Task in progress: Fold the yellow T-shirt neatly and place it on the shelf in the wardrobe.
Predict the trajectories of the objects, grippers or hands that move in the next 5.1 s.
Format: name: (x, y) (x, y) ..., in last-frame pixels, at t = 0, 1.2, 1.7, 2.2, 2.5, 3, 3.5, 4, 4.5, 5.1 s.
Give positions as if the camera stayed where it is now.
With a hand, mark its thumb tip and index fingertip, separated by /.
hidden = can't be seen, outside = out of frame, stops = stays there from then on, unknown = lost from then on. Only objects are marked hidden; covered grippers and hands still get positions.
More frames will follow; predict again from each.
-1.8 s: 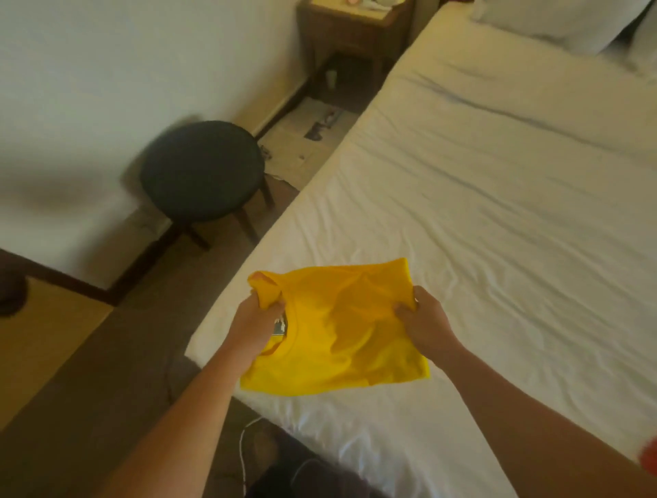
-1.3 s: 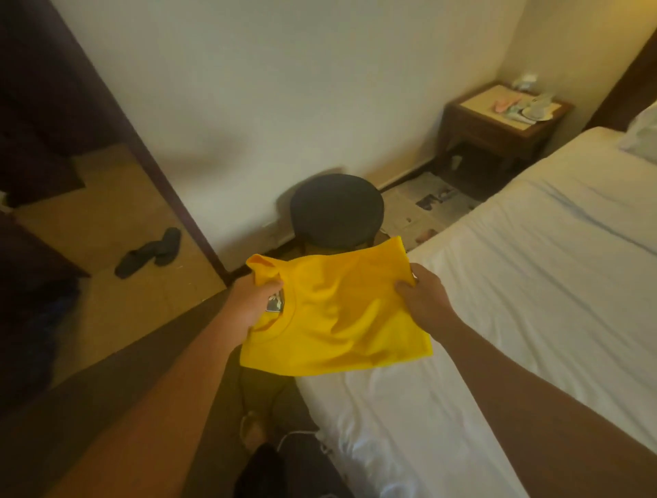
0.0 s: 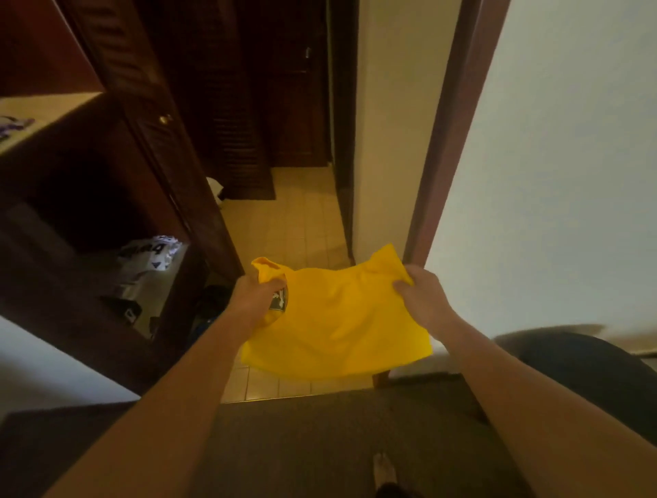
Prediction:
yellow T-shirt: (337, 320) (282, 206) (275, 187) (259, 164) (250, 156) (240, 144) (200, 152) (171, 182) (152, 214) (128, 224)
left hand: (286, 279)/(277, 281) (244, 155)/(243, 159) (238, 140)/(239, 145) (224, 129)/(224, 132) (217, 123)/(215, 122) (214, 110)/(211, 108) (176, 112)/(175, 110) (151, 141)/(148, 143) (146, 184)/(140, 184) (118, 197)/(110, 198)
right hand: (398, 282)/(394, 275) (308, 159)/(311, 157) (287, 141)/(291, 140) (262, 124)/(265, 120) (254, 116)/(254, 112) (245, 101)/(240, 99) (201, 104)/(195, 103) (170, 135)/(163, 136) (161, 172)/(153, 170) (140, 180)/(133, 178)

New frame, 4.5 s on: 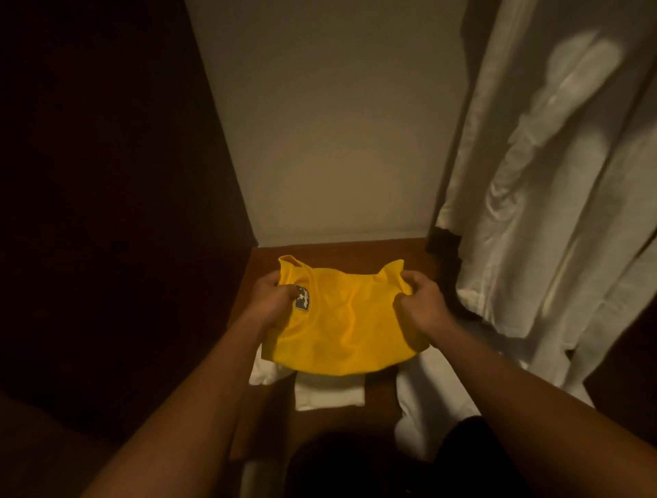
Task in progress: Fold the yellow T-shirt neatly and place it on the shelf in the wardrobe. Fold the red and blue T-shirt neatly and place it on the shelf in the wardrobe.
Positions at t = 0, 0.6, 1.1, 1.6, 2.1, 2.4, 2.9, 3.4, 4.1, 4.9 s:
yellow T-shirt: (346, 320) (332, 287) (330, 286) (327, 280) (327, 279) (327, 279) (327, 279) (327, 279) (327, 279) hidden
left hand: (299, 289)/(299, 275) (282, 254)/(280, 242) (306, 305)/(300, 292) (308, 299)/(296, 296) (309, 296)/(301, 286) (280, 275)/(268, 278) unknown
right hand: (402, 298)/(403, 274) (384, 262)/(386, 246) (359, 299)/(363, 287) (361, 293)/(367, 292) (367, 298)/(365, 286) (354, 265)/(362, 279) unknown

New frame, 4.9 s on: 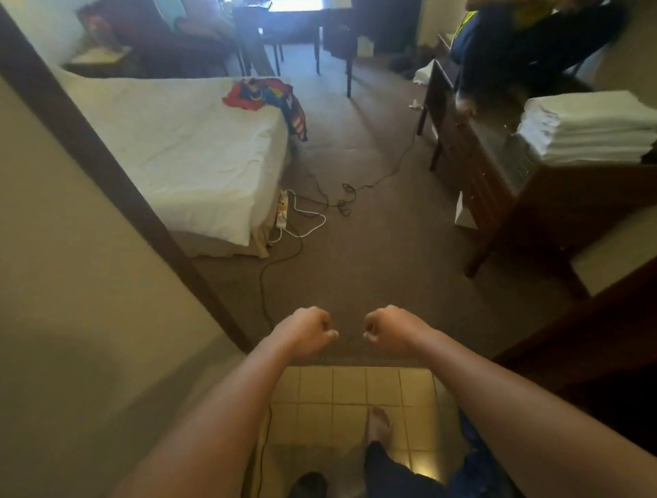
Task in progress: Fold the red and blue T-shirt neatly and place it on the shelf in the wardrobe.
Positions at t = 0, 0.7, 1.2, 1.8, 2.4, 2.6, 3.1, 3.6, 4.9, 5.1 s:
red and blue T-shirt: (275, 98) (275, 98) (275, 98) (275, 98) (275, 98) (275, 98) (275, 98) (264, 106) (214, 58) (187, 34)
left hand: (337, 333)/(333, 330) (331, 195)/(326, 200) (304, 130)/(300, 135) (302, 89)/(298, 96) (261, 60)/(260, 66) (252, 54)/(249, 61) (232, 55)/(230, 60) (227, 70)/(226, 75) (196, 15)/(195, 21) outside
right hand: (366, 334)/(368, 339) (352, 185)/(354, 190) (321, 126)/(322, 130) (319, 85)/(321, 88) (277, 64)/(278, 67) (265, 62)/(267, 66) (247, 62)/(250, 65) (245, 73)/(243, 74) (186, 6)/(189, 7) outside

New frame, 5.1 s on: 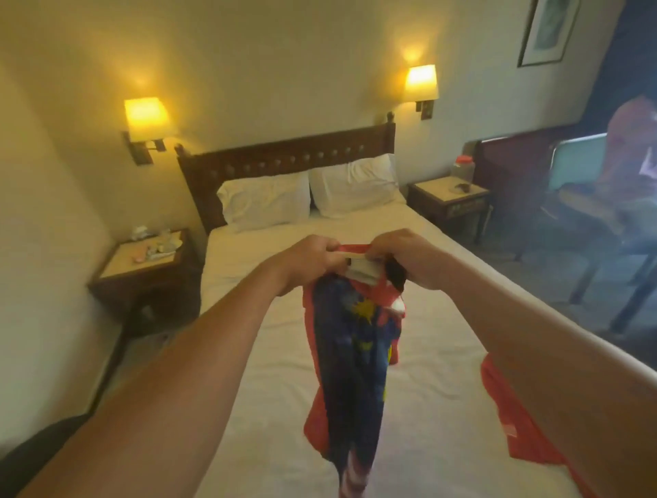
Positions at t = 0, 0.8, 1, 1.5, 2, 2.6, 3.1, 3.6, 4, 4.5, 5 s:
red and blue T-shirt: (352, 354) (256, 290) (306, 294) (297, 299) (300, 301) (271, 285) (257, 287) (318, 282) (330, 279) (301, 325) (312, 323)
left hand: (349, 267)/(343, 272) (214, 209)/(200, 188) (276, 209)/(274, 202) (265, 250)/(266, 229) (293, 181)/(289, 184) (245, 157)/(259, 161) (204, 173)/(218, 172) (284, 218)/(274, 224) (273, 193)/(271, 212) (239, 241)/(231, 252) (252, 271)/(245, 272)
right hand: (366, 256)/(375, 263) (289, 177)/(293, 184) (280, 167)/(278, 173) (299, 176)/(301, 185) (335, 194)/(328, 197) (263, 263)/(281, 267) (293, 245)/(290, 248) (263, 188)/(274, 192) (358, 230)/(352, 232) (397, 252)/(397, 253) (389, 243)/(386, 246)

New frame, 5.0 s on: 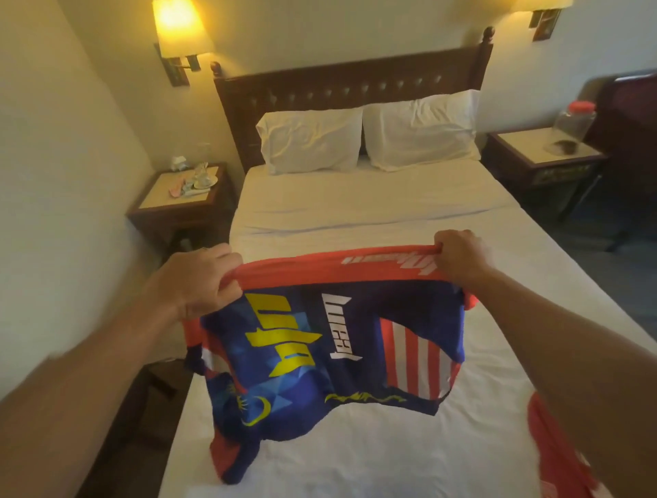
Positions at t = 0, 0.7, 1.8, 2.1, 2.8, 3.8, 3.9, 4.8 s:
red and blue T-shirt: (323, 334) (313, 213) (355, 388) (355, 384) (336, 399) (319, 410) (319, 411) (322, 406)
left hand: (238, 283)/(233, 277) (189, 176)/(200, 174) outside/(385, 482) (395, 497)/(392, 492) (239, 496)/outside outside outside outside
right hand: (446, 253)/(442, 257) (451, 168)/(448, 178) (497, 468)/(491, 456) (519, 488)/(509, 476) outside outside outside outside

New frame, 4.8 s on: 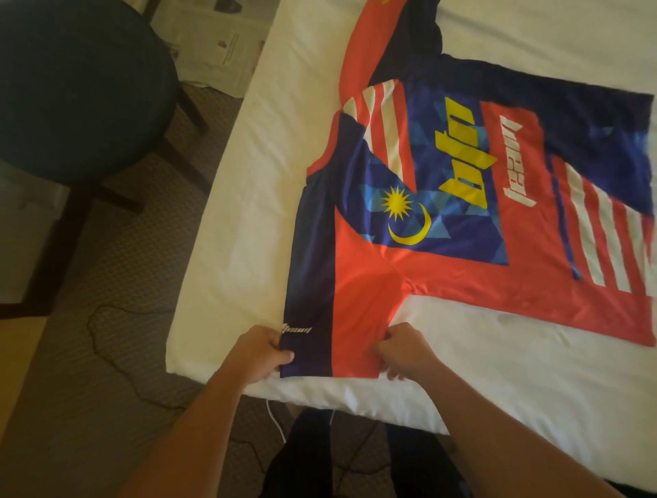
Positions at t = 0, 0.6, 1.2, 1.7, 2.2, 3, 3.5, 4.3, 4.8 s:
red and blue T-shirt: (469, 187) (469, 169) (439, 149) (436, 151) (456, 166) (464, 184) (475, 187) (482, 181) (482, 155)
left hand: (291, 355)/(278, 361) (314, 178)/(304, 191) (298, 183)/(291, 184) (300, 188)/(291, 197) (307, 209)/(293, 212) (293, 326)/(282, 330) (402, 314)/(397, 290) (386, 260)/(403, 266) (420, 170)/(416, 173)
right hand: (378, 346)/(380, 356) (383, 156)/(382, 163) (322, 94)/(322, 93) (319, 101)/(319, 101) (351, 134)/(346, 124) (372, 356)/(376, 361) (566, 332)/(565, 311) (601, 296)/(604, 284) (616, 208)/(614, 209)

